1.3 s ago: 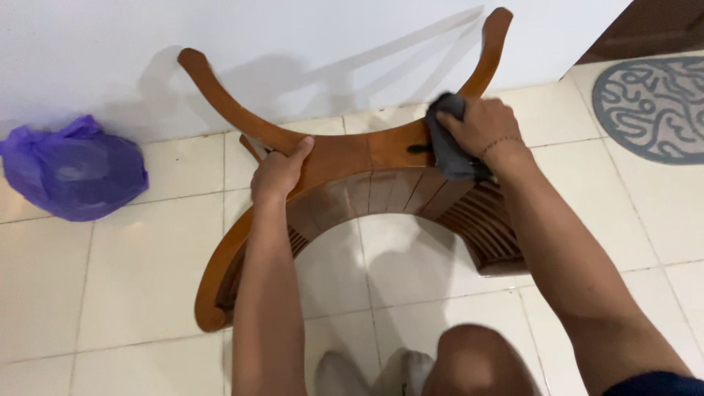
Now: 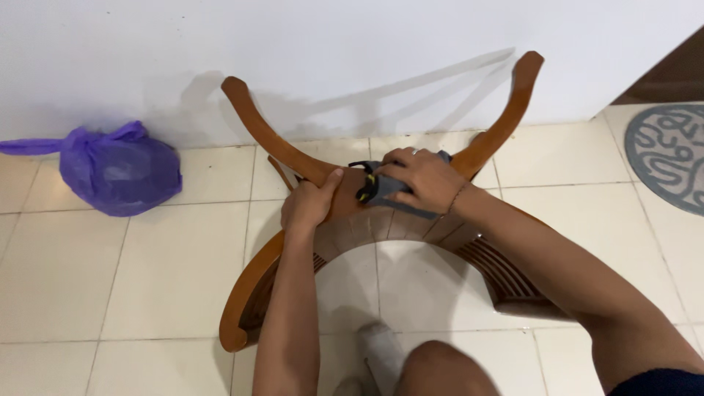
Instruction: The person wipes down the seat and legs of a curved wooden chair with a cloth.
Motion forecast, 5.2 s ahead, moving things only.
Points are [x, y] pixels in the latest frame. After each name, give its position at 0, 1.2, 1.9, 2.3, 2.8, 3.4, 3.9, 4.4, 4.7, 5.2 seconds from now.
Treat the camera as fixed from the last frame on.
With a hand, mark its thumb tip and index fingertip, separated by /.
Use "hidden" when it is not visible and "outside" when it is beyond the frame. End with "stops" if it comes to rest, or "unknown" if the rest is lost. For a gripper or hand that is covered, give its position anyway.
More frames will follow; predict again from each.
gray cleaning cloth: [396, 185] [364, 184] [377, 182] [360, 179] [476, 192] [480, 179] [529, 202] [554, 209] [484, 180] [507, 117]
curved wooden chair: [380, 204] [371, 200] [375, 202] [373, 197] [379, 192] [406, 193] [404, 185] [411, 184] [420, 193] [421, 186]
left hand: [343, 169]/[327, 190] [317, 173]/[310, 195] [315, 176]/[306, 190] [317, 168]/[308, 184] [317, 170]/[304, 167] [442, 159]/[435, 149] [439, 158]/[431, 148] [449, 159]/[438, 149] [451, 161]/[446, 153] [452, 161]/[447, 154]
right hand: [392, 199]/[379, 173] [362, 200]/[353, 173] [370, 204]/[367, 179] [353, 200]/[344, 171] [481, 221]/[462, 188] [466, 209]/[461, 166] [538, 219]/[518, 185] [542, 227]/[542, 185] [469, 193]/[470, 159] [507, 107]/[514, 88]

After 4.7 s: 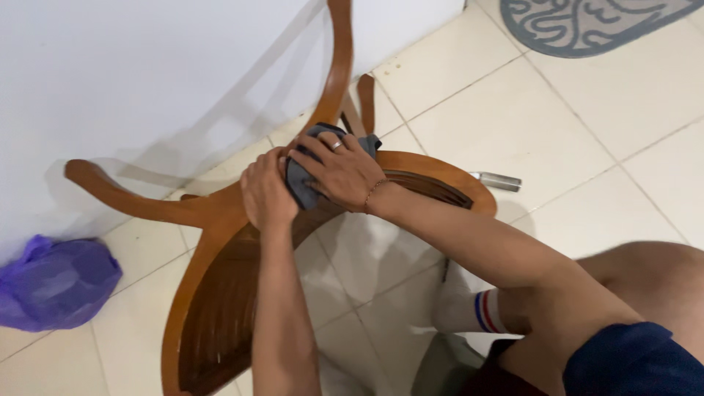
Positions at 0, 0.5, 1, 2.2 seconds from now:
gray cleaning cloth: [319, 165] [333, 83] [339, 30] [331, 52]
curved wooden chair: [269, 204] [261, 199] [252, 199] [252, 209]
left hand: [284, 158]/[280, 151] [279, 160]/[276, 153] [274, 160]/[272, 153] [271, 173]/[270, 166]
right hand: [311, 185]/[293, 151] [326, 73]/[324, 50] [336, 14]/outside [325, 42]/[331, 19]

